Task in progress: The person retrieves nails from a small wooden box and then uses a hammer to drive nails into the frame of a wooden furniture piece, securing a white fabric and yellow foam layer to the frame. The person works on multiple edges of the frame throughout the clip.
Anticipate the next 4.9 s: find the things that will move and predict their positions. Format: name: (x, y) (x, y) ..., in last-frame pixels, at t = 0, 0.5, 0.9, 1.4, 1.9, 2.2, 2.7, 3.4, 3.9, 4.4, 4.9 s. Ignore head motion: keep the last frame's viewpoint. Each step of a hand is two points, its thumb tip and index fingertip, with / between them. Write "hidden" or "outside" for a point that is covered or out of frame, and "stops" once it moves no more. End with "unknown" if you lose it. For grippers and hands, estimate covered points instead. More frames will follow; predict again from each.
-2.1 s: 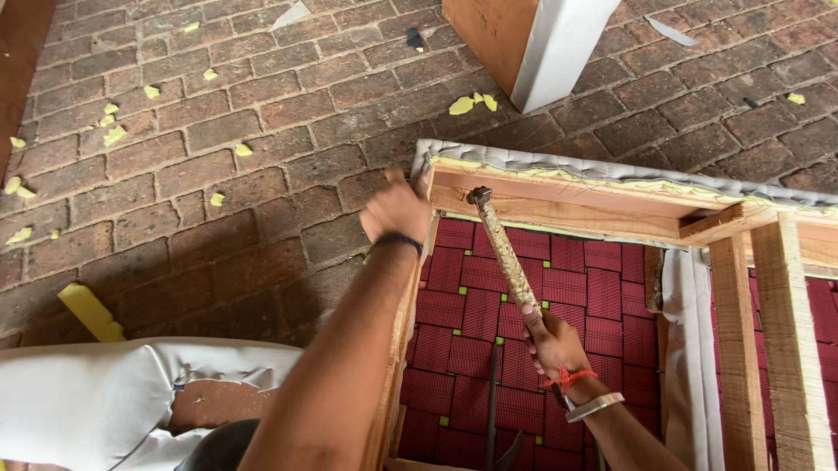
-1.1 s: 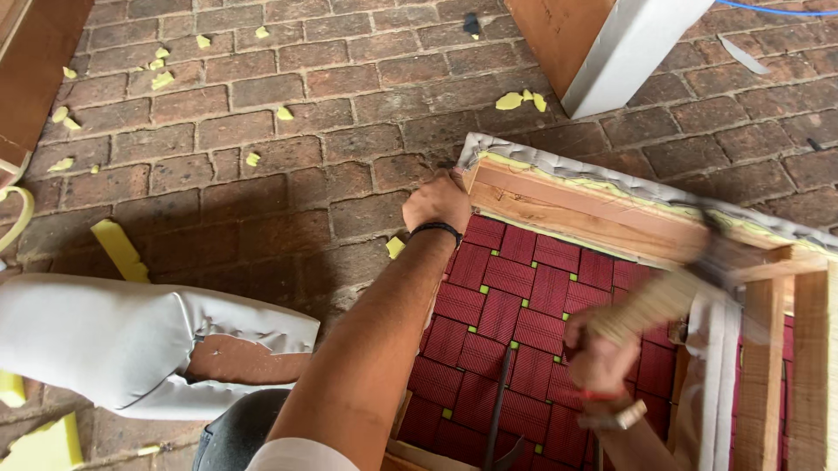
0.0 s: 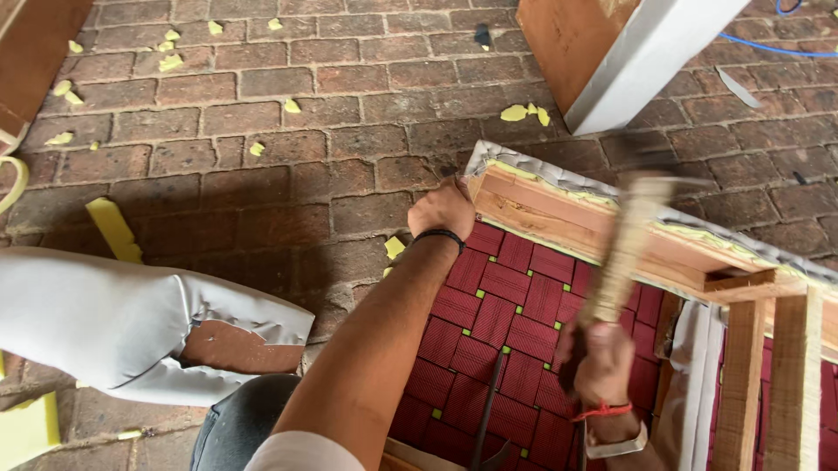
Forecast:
hammer with wrapped handle: (618, 268) (693, 355) (678, 304) (698, 353) (704, 362) (559, 299) (560, 355) (560, 355) (538, 349) (537, 316) (543, 280)
wooden furniture frame with red webbing: (628, 347) (625, 350) (625, 354) (618, 354) (613, 352) (606, 357) (606, 357) (603, 347) (612, 364) (618, 359) (623, 356)
left hand: (462, 179)/(453, 193) (462, 187)/(451, 192) (462, 183)/(453, 201) (459, 185)/(451, 197) (460, 187)/(453, 201) (457, 191)/(450, 201) (456, 191)/(444, 207) stops
right hand: (596, 324)/(578, 324) (602, 338)/(579, 327) (616, 343)/(583, 332) (637, 365)/(599, 343) (643, 363)/(603, 344) (561, 316)/(552, 347) (512, 214)/(501, 229) (518, 203)/(483, 214) (492, 342)/(516, 324) (532, 331)/(537, 338) (551, 307)/(538, 319)

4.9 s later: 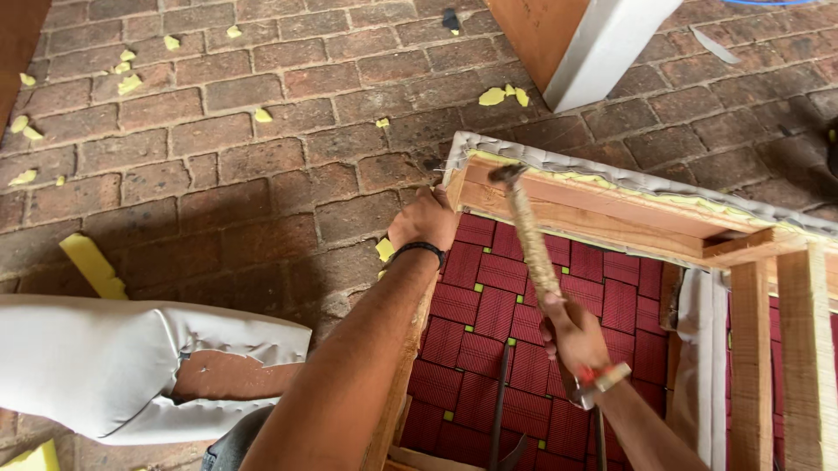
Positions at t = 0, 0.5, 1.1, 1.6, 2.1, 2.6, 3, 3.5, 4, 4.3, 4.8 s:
hammer with wrapped handle: (540, 268) (537, 266) (632, 244) (549, 273) (562, 296) outside outside outside outside outside outside
wooden furniture frame with red webbing: (628, 334) (628, 335) (625, 324) (624, 334) (692, 393) (677, 370) (677, 370) (670, 355) (657, 346) (708, 342) (757, 394)
left hand: (440, 185)/(432, 204) (440, 186)/(433, 202) (442, 190)/(433, 206) (439, 189)/(429, 202) (412, 185)/(403, 197) (404, 315)/(408, 324) outside outside outside outside outside
right hand: (551, 293)/(539, 305) (555, 301)/(546, 318) (589, 290)/(562, 291) (549, 290)/(550, 315) (526, 323)/(538, 336) outside outside outside outside outside outside

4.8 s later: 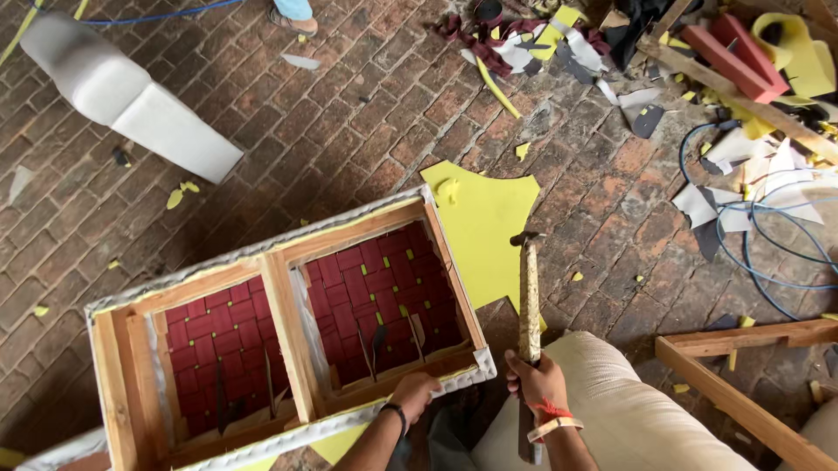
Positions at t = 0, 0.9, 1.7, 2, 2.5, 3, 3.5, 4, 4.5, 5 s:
hammer with wrapped handle: (529, 334) (510, 220) (422, 143) (425, 148) (456, 149) (419, 132) (485, 179) (428, 234) (401, 273) (455, 261)
wooden furniture frame with red webbing: (291, 334) (299, 338) (366, 323) (399, 303) (405, 302) (399, 296) (316, 327) (297, 324) stops
left hand: (438, 382)/(437, 390) (442, 341)/(448, 346) (512, 412)/(525, 401) (527, 399)/(537, 392) (529, 400)/(539, 393) (546, 379)/(554, 371) (527, 316)/(533, 314) (412, 262)/(439, 252) (384, 292)/(405, 292) (425, 301)/(438, 311)
right hand: (510, 351)/(514, 363) (503, 247)/(506, 249) (434, 154)/(434, 155) (422, 156)/(418, 158) (424, 167)/(405, 163) (428, 143)/(429, 146) (502, 202)/(501, 198) (449, 268)/(447, 267) (405, 314)/(412, 317) (440, 302)/(444, 306)

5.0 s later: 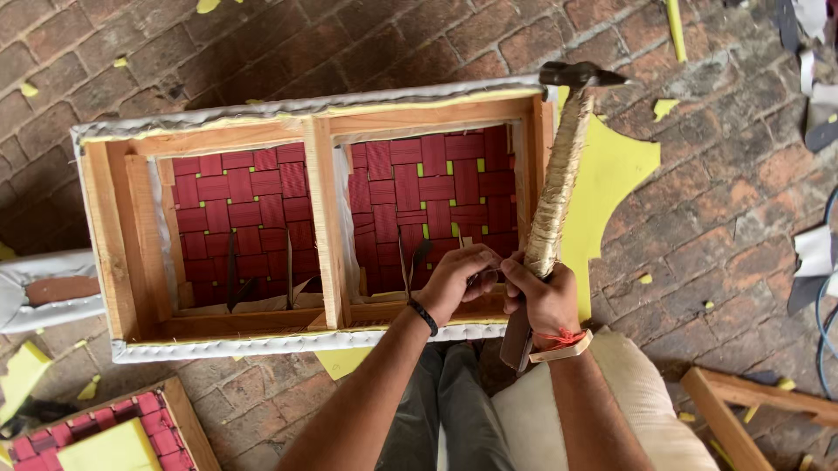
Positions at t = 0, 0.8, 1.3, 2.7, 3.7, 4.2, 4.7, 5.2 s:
hammer with wrapped handle: (547, 222) (494, 247) (504, 195) (502, 179) (509, 181) (510, 174) (501, 178) (497, 191)
wooden furniture frame with red webbing: (325, 222) (325, 222) (325, 222) (325, 222) (325, 222) (325, 222) (404, 160) (400, 153)
left hand: (486, 251)/(494, 267) (452, 271)/(448, 270) (444, 158)/(441, 161) (515, 94)/(514, 89) (517, 100)/(518, 96) (493, 105)/(513, 103) (475, 57)/(471, 52) (483, 57)/(476, 56)
right hand: (508, 263)/(510, 269) (463, 265)/(464, 272) (481, 208)/(487, 211) (498, 186)/(483, 204) (505, 187)/(488, 211) (508, 173)/(493, 199) (500, 180)/(483, 202) (498, 195)/(479, 214)

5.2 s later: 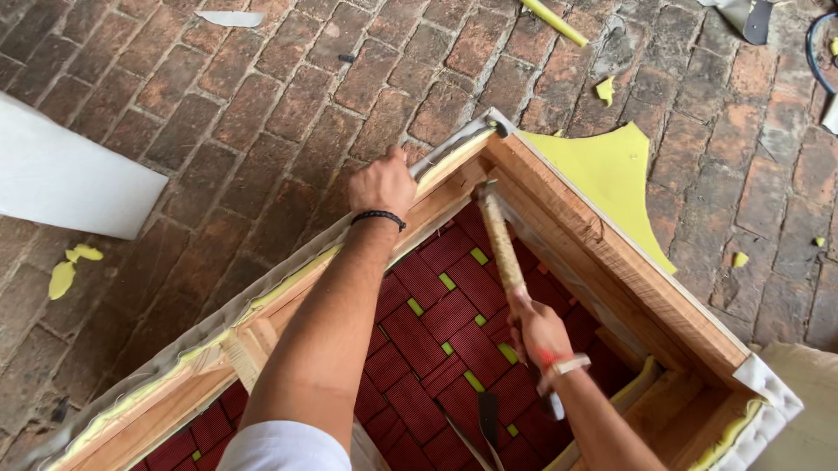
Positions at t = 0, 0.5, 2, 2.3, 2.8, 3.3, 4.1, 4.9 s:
hammer with wrapped handle: (513, 281) (560, 243) (704, 303) (559, 232) (570, 232) (594, 237) (501, 269) (526, 368)
left hand: (402, 160)/(393, 163) (403, 161)/(396, 162) (411, 165)/(407, 160) (409, 163)/(407, 159) (403, 158)/(400, 152) (407, 159)/(410, 156) (405, 162)/(405, 157) (396, 158)/(397, 158)
right hand: (519, 286)/(512, 320) (561, 280)/(534, 302) (678, 323)/(612, 282) (553, 285)/(538, 298) (572, 268)/(539, 295) (597, 274)/(563, 282) (501, 270)/(498, 302) (475, 180)/(471, 189)

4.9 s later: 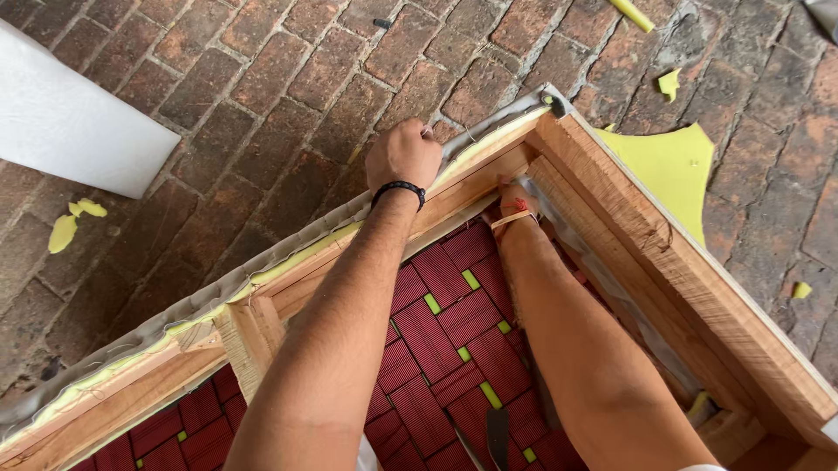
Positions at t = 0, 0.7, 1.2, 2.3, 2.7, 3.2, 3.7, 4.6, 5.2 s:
hammer with wrapped handle: (540, 379) (518, 297) (535, 287) (498, 316) (484, 325) (467, 311) (461, 307) (473, 323) (462, 308)
wooden furniture frame with red webbing: (393, 334) outside outside outside outside outside outside (355, 448) (363, 432)
left hand: (425, 138)/(426, 138) (431, 113)/(424, 121) (419, 300)/(429, 298) (337, 270)/(333, 265) (336, 265)/(332, 260) (343, 260)/(339, 253) (343, 258)/(339, 251) (263, 220)/(263, 244) (273, 212)/(277, 229)
right hand: (506, 171)/(500, 181) (498, 322)/(535, 287) (512, 310)/(543, 264) (519, 349)/(533, 350) (504, 332)/(521, 349) (484, 316)/(507, 322) (484, 310)/(511, 329) (492, 340)/(503, 354) (480, 320)/(503, 339)

